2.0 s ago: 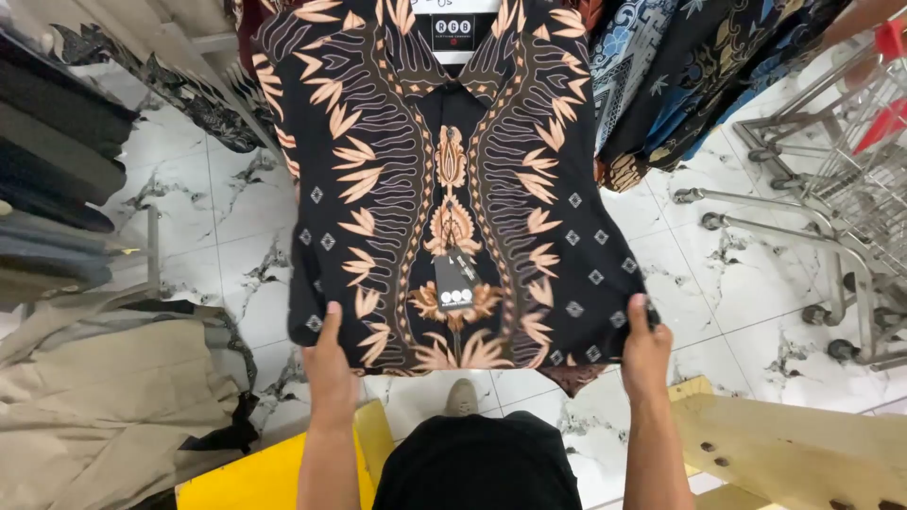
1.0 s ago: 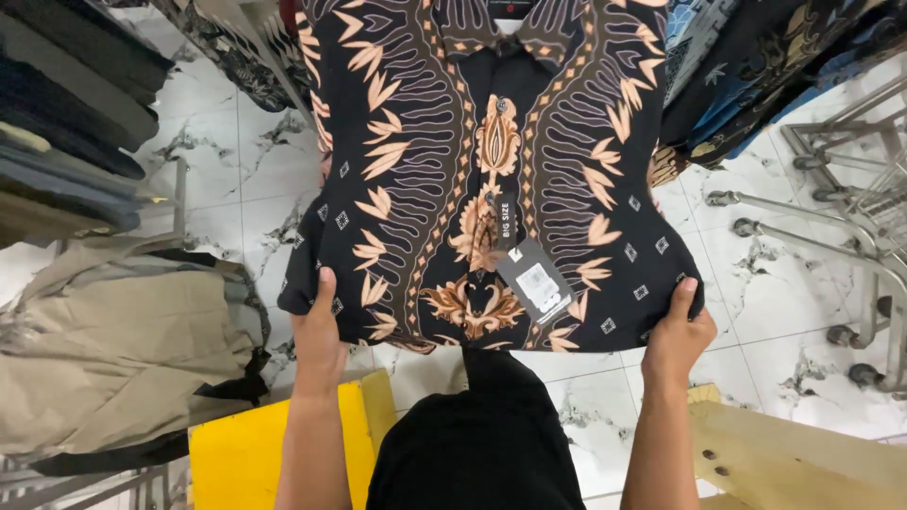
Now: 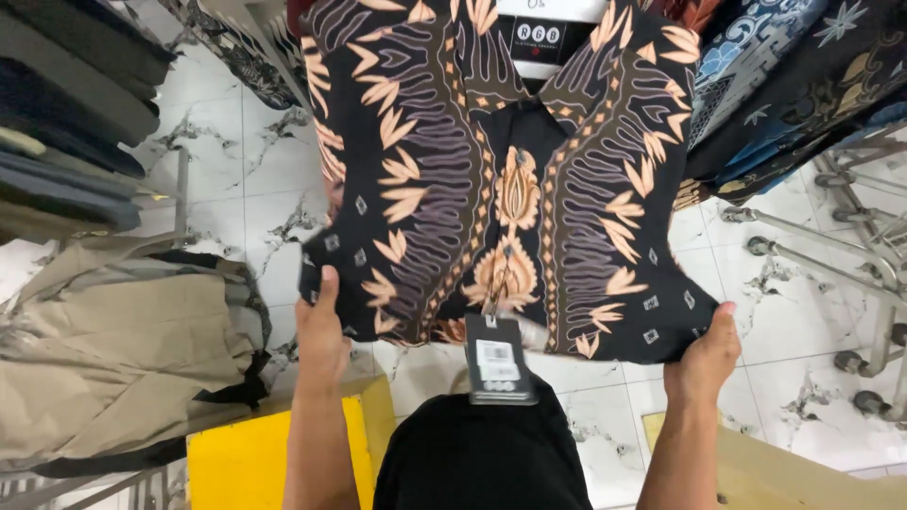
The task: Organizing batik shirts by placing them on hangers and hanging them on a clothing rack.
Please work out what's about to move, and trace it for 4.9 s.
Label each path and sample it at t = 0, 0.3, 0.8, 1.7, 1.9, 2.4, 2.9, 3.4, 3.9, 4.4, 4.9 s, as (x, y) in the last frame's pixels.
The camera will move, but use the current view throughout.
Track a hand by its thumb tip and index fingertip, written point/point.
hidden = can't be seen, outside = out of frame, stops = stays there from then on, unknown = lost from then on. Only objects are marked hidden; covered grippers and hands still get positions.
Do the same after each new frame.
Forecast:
black and peach batik shirt on hanger: (510, 184) (510, 173) (509, 149) (527, 111) (505, 126) (496, 9) (506, 3) (505, 30) (508, 106) (505, 126) (494, 145)
left hand: (329, 259)/(344, 265) (337, 253)/(340, 253) (328, 210)/(341, 211) (357, 120)/(371, 144) (364, 139)/(369, 147) outside outside outside (417, 97)/(409, 90) (422, 110)/(416, 98) (395, 155)/(399, 163)
right hand: (729, 302)/(695, 298) (727, 292)/(695, 278) (707, 240)/(689, 235) (707, 158)/(686, 172) (663, 180)/(655, 195) (687, 65)/(691, 53) outside outside (574, 101)/(589, 112) (568, 130)/(585, 152) (580, 181)/(594, 191)

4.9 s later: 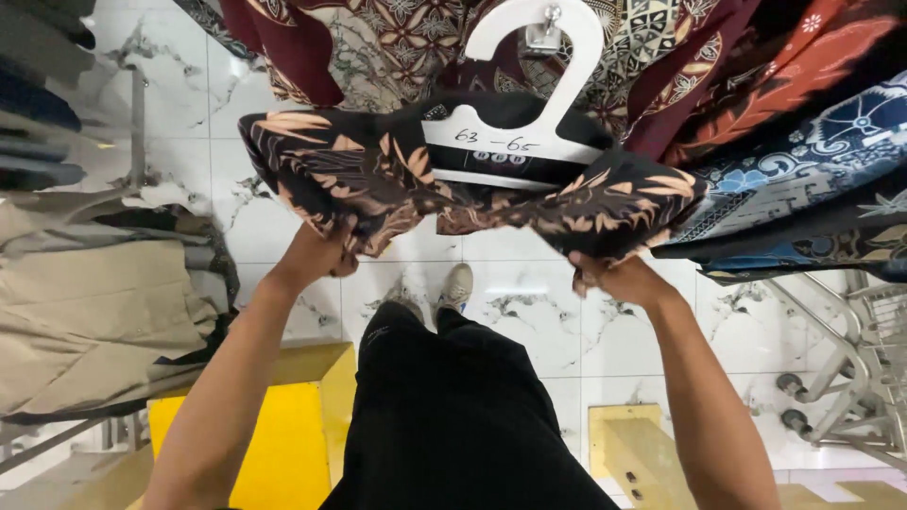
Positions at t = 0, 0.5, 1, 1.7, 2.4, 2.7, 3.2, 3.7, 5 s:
black and peach batik shirt on hanger: (475, 191) (473, 202) (475, 238) (490, 144) (490, 144) (492, 155) (494, 174) (493, 129) (499, 107)
left hand: (352, 222)/(358, 223) (335, 311)/(337, 267) (287, 314)/(280, 289) (360, 449)/(358, 441) (404, 249)/(415, 229) (418, 140)/(429, 82) (415, 136)/(407, 103) outside outside
right hand: (556, 274)/(570, 283) (586, 294)/(597, 338) (618, 333)/(615, 329) (518, 435)/(514, 428) (587, 265)/(584, 251) (616, 172)/(645, 137) (588, 133)/(607, 115) outside outside

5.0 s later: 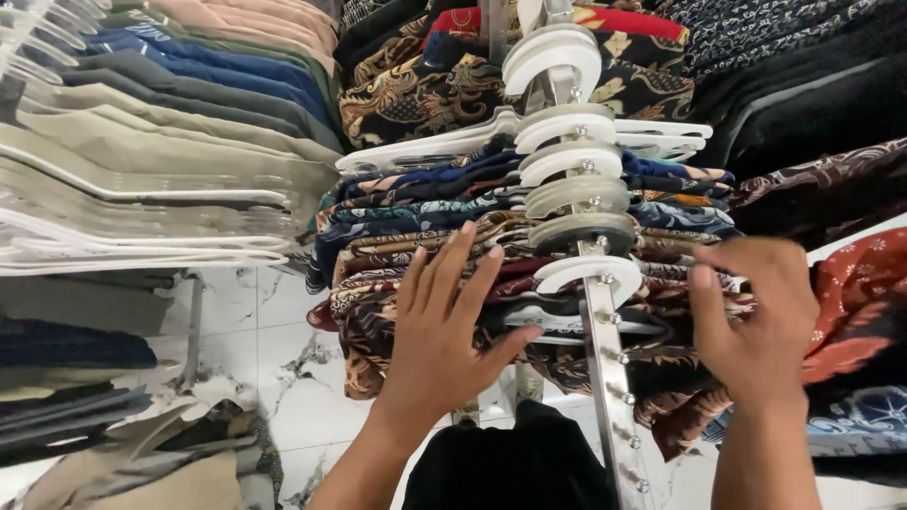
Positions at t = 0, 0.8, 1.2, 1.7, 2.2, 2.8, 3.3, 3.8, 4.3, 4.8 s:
black and peach batik shirt on hanger: (546, 354) (591, 327) (570, 328) (555, 328) (547, 338) stops
white plastic hanger: (567, 139) (547, 123) (607, 111) (844, 103) outside outside outside (580, 481) (589, 437) (589, 437)
left hand: (538, 331)/(503, 249) (554, 293)/(512, 234) (548, 298)/(501, 239) (563, 308)/(492, 236) (554, 326)/(492, 250) outside outside/(388, 508) outside/(386, 474) (410, 508)/(378, 482) outside
right hand: (703, 266)/(700, 257) (637, 119)/(637, 119) (651, 106)/(650, 94) (906, 94)/outside outside outside outside (690, 504)/(701, 483) outside outside

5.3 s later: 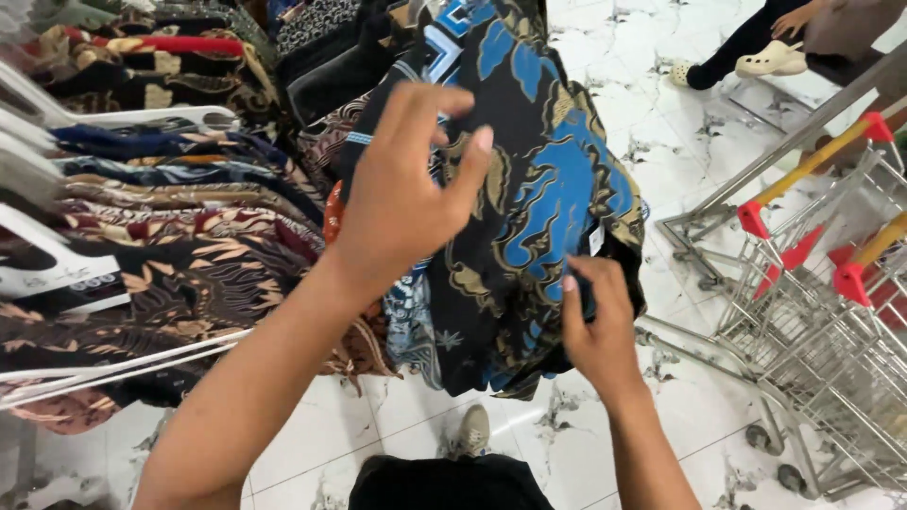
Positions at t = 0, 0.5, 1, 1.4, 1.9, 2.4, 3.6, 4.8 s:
black, blue and gold batik shirt: (531, 213) (549, 221) (620, 234) (596, 249) (628, 384) outside outside outside
left hand: (484, 144)/(472, 107) (564, 72)/(561, 73) (581, 260)/(636, 266) (546, 289)/(606, 284) (537, 406)/(587, 433) outside outside outside
right hand: (568, 281)/(566, 260) (558, 297)/(557, 262) (656, 259)/(766, 222) (673, 314)/(662, 261) (662, 474)/(725, 463) outside outside outside

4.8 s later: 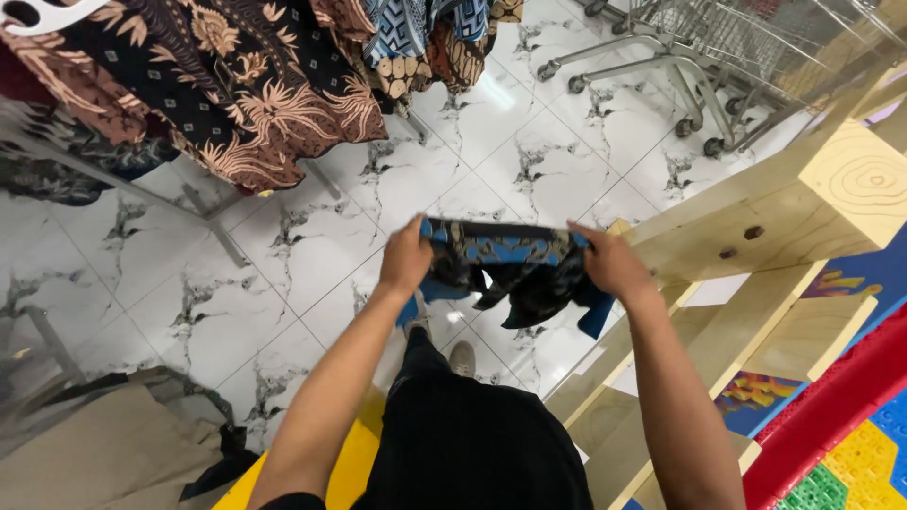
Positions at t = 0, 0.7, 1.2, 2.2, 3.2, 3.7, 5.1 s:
black, blue and gold batik shirt: (507, 262) (452, 270) (458, 216) (468, 268) (455, 214) (429, 274) (194, 116)
left hand: (420, 242)/(427, 218) (384, 283)/(384, 262) (389, 316)/(395, 282) (393, 272)/(400, 253) (355, 218)/(352, 174) (355, 283)/(364, 273) (170, 116)/(163, 112)
right hand: (587, 253)/(563, 229) (527, 263)/(519, 255) (532, 310)/(519, 284) (546, 261)/(543, 241) (537, 175)/(545, 136) (492, 242)/(473, 230) outside

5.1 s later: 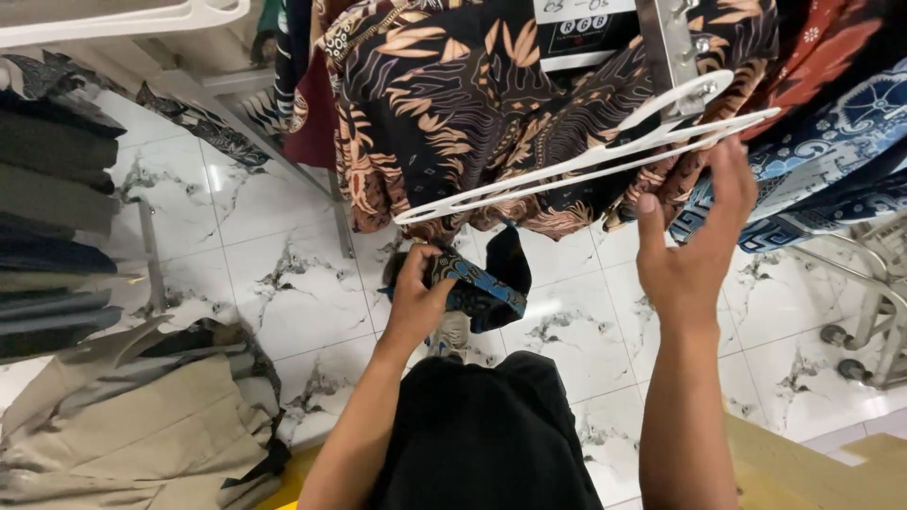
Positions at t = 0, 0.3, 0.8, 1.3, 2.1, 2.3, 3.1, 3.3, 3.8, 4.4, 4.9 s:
white plastic hanger: (609, 156) (590, 164) (617, 209) (537, 352) outside outside outside outside outside outside outside
black, blue and gold batik shirt: (475, 283) (439, 277) (419, 275) (457, 275) (634, 425) (669, 488) outside outside outside outside outside
left hand: (452, 275)/(443, 258) (418, 256)/(406, 251) (395, 258)/(383, 256) (431, 276)/(417, 262) (640, 461)/(648, 435) outside/(680, 490) outside outside outside outside/(628, 499) (592, 465)/(589, 450)
right hand: (651, 193)/(719, 147) (639, 156)/(665, 145) (645, 238)/(653, 247) (562, 359)/(574, 377) outside/(681, 481) outside outside outside outside outside outside

